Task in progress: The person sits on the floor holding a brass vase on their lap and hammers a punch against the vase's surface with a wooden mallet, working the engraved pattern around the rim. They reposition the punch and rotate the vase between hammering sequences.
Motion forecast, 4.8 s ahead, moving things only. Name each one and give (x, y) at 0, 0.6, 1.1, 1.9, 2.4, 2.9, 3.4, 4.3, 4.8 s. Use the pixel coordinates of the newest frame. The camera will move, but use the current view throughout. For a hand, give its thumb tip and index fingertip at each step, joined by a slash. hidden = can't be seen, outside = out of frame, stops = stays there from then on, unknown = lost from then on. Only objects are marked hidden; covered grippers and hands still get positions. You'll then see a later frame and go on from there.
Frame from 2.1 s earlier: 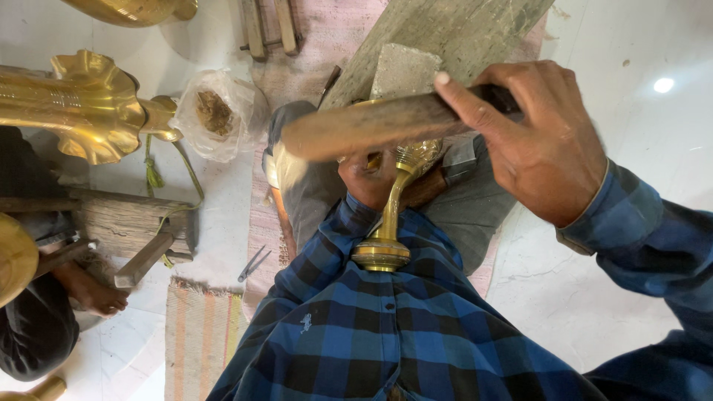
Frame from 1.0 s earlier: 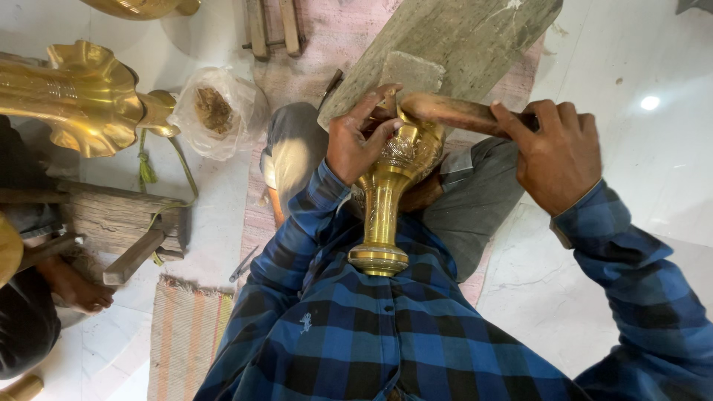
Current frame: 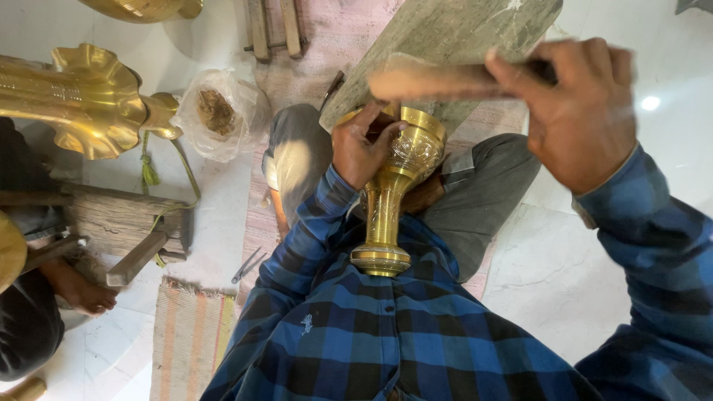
flat wooden mallet: (462, 81) (450, 179) (545, 169) (567, 160) (451, 194) (477, 199) (481, 198) (515, 207) (511, 201)
small metal punch: (394, 110) (434, 122) (446, 131) (441, 134) (447, 145) (445, 156) (444, 153) (441, 147) (437, 146)
left hand: (400, 125)/(392, 98) (427, 140)/(452, 103) (429, 146)/(459, 121) (424, 146)/(450, 122) (429, 149)/(455, 143) (423, 157)/(448, 158) (423, 157)/(442, 154) (421, 153)/(451, 139) (418, 150)/(447, 138)
right hand: (526, 90)/(496, 62) (451, 217)/(467, 183) (499, 211)/(538, 176) (509, 198)/(560, 167) (443, 231)/(466, 196) (457, 235)/(489, 205) (465, 226)/(498, 203) (473, 225)/(519, 212) (474, 227)/(514, 208)

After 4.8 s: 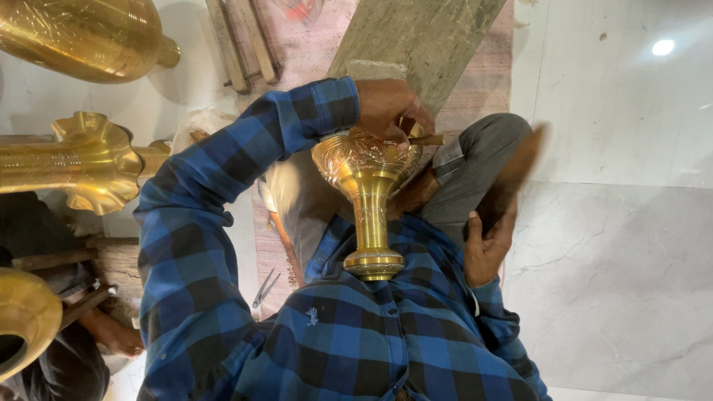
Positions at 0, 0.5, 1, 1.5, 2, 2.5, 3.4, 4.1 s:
flat wooden mallet: (509, 182) (499, 174) (495, 174) (476, 167) (466, 142) (459, 91) (449, 166) (491, 206)
small metal punch: (424, 140) (422, 139) (419, 138) (417, 125) (400, 101) (395, 103) (411, 139) (424, 164)
left hand: (406, 148)/(433, 130) (403, 147)/(428, 134) (402, 146)/(427, 130) (408, 133)/(432, 122) (392, 123)/(404, 91) (393, 122)/(396, 94) (402, 149)/(428, 130) (406, 169)/(436, 163)
right hand: (478, 215)/(513, 188) (478, 213)/(510, 181) (483, 212)/(512, 179) (478, 217)/(496, 178) (499, 180)/(493, 139) (513, 126)/(489, 83) (462, 206)/(472, 164) (469, 213)/(502, 191)

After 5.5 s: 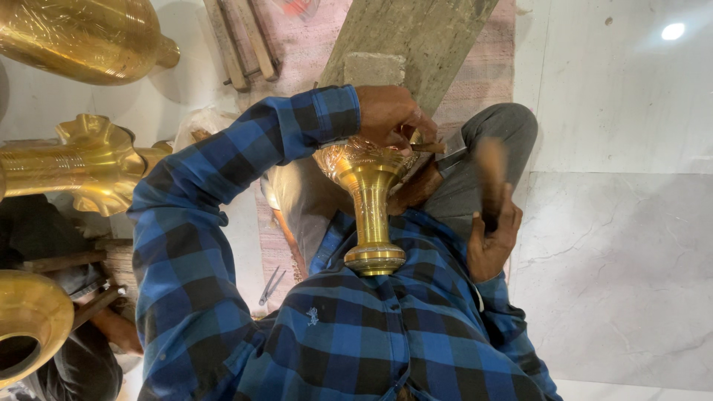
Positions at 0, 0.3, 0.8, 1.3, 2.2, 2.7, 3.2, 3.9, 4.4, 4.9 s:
flat wooden mallet: (491, 184) (504, 189) (475, 182) (490, 182) (444, 183) (463, 134) (474, 85) (453, 124) (454, 138) (449, 127)
small metal punch: (427, 147) (427, 149) (428, 150) (428, 150) (423, 103) (399, 107) (400, 112) (392, 107) (407, 115) (353, 138)
left hand: (409, 151)/(436, 146) (407, 153)/(433, 149) (410, 156)/(433, 148) (413, 159)/(433, 153) (417, 120)/(435, 94) (397, 127)/(402, 94) (399, 129)/(404, 99) (394, 127)/(394, 90) (405, 138)/(414, 97) (375, 141)/(366, 129)
right hand: (479, 214)/(509, 184) (479, 213)/(509, 188) (480, 218)/(496, 186) (488, 217)/(512, 185) (458, 224)/(463, 187) (510, 168)/(490, 130) (508, 126)/(504, 73) (498, 158)/(479, 120) (491, 170)/(475, 130) (490, 160)/(473, 124)

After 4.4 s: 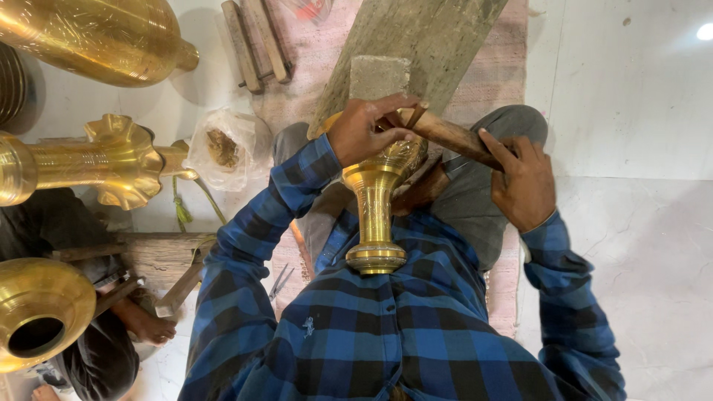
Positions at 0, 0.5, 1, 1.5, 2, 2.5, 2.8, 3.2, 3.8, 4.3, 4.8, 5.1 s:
flat wooden mallet: (462, 140) (457, 129) (442, 101) (397, 141) (453, 141) (470, 115) (458, 121) (458, 126) (466, 141) (470, 173) (493, 146) (463, 144)
small metal punch: (414, 117) (360, 139) (367, 143) (371, 139) (375, 134) (397, 133) (399, 133) (402, 136) (354, 133) (334, 208) (344, 144) (381, 124)
left hand: (412, 139)/(422, 99) (382, 143)/(373, 130) (381, 147)/(373, 131) (381, 150)/(378, 142) (389, 147)/(382, 106) (391, 151)/(399, 116) (390, 150)/(401, 120) (400, 152)/(405, 126) (374, 127)/(372, 119) (350, 201)/(329, 184) (357, 148)/(341, 122) (387, 140)/(378, 105)
right hand: (500, 173)/(484, 133) (498, 163)/(481, 126) (514, 123)/(471, 98) (468, 135)/(429, 120) (490, 178)/(480, 138) (501, 159)/(501, 115) (501, 151)/(494, 111) (512, 158)/(490, 121) (502, 182)/(499, 143) (443, 216)/(452, 204) (476, 188)/(484, 160) (489, 181)/(495, 140)

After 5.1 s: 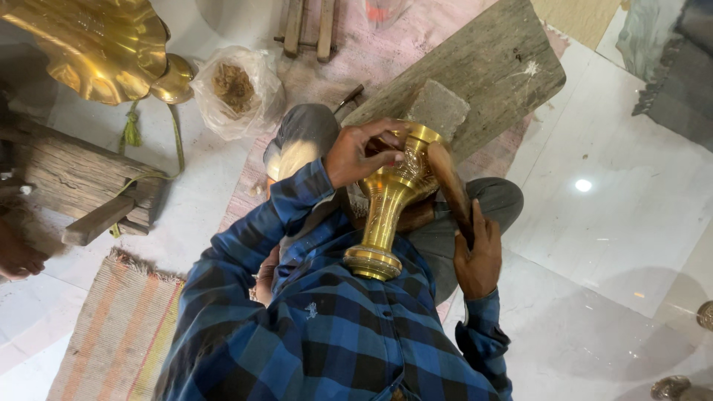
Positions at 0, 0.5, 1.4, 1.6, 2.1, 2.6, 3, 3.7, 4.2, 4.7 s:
flat wooden mallet: (452, 192) (463, 177) (486, 193) (466, 195) (501, 198) (483, 221) (476, 205) (483, 214) (499, 243) (471, 210)
small metal punch: (400, 143) (422, 151) (427, 167) (427, 168) (426, 167) (427, 172) (425, 169) (425, 173) (424, 178) (432, 176)
left hand: (398, 159)/(405, 125) (410, 165)/(434, 139) (407, 170)/(441, 160) (408, 168)/(439, 158) (408, 170)/(443, 155) (406, 173)/(438, 165) (407, 169)/(437, 162) (405, 169)/(436, 164) (406, 179)/(436, 175) (408, 179)/(438, 169)
right hand: (460, 231)/(480, 199) (484, 221)/(492, 189) (474, 231)/(506, 203) (466, 239)/(485, 204) (476, 227)/(512, 203) (464, 235)/(503, 213) (452, 241)/(484, 214) (457, 236)/(491, 218) (454, 249)/(494, 238) (450, 246)/(482, 223)

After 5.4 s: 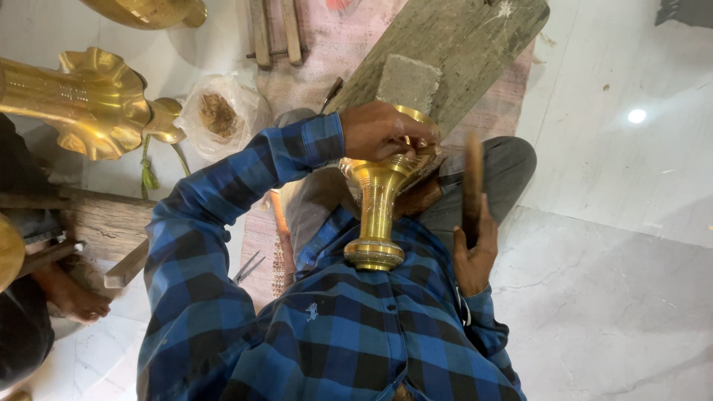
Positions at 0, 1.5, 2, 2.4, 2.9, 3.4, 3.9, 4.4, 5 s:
flat wooden mallet: (472, 189) (455, 185) (483, 198) (451, 187) (393, 219) (416, 211) (471, 134) (456, 102) (420, 87)
small metal punch: (431, 150) (424, 158) (426, 164) (345, 111) (342, 191) (363, 180) (387, 134) stops
left hand: (409, 150)/(438, 140) (401, 163)/(435, 149) (399, 163)/(437, 157) (356, 121)/(350, 86) (349, 197)/(338, 179) (370, 175)/(358, 161) (400, 141)/(389, 115) (403, 142)/(395, 117) (401, 144)/(388, 121)
right hand: (458, 227)/(485, 194) (456, 228)/(475, 194) (467, 228)/(497, 206) (448, 231)/(461, 205) (399, 273)/(410, 237) (424, 262)/(416, 220) (519, 162)/(508, 126) (514, 119)/(465, 93) (494, 119)/(462, 70)

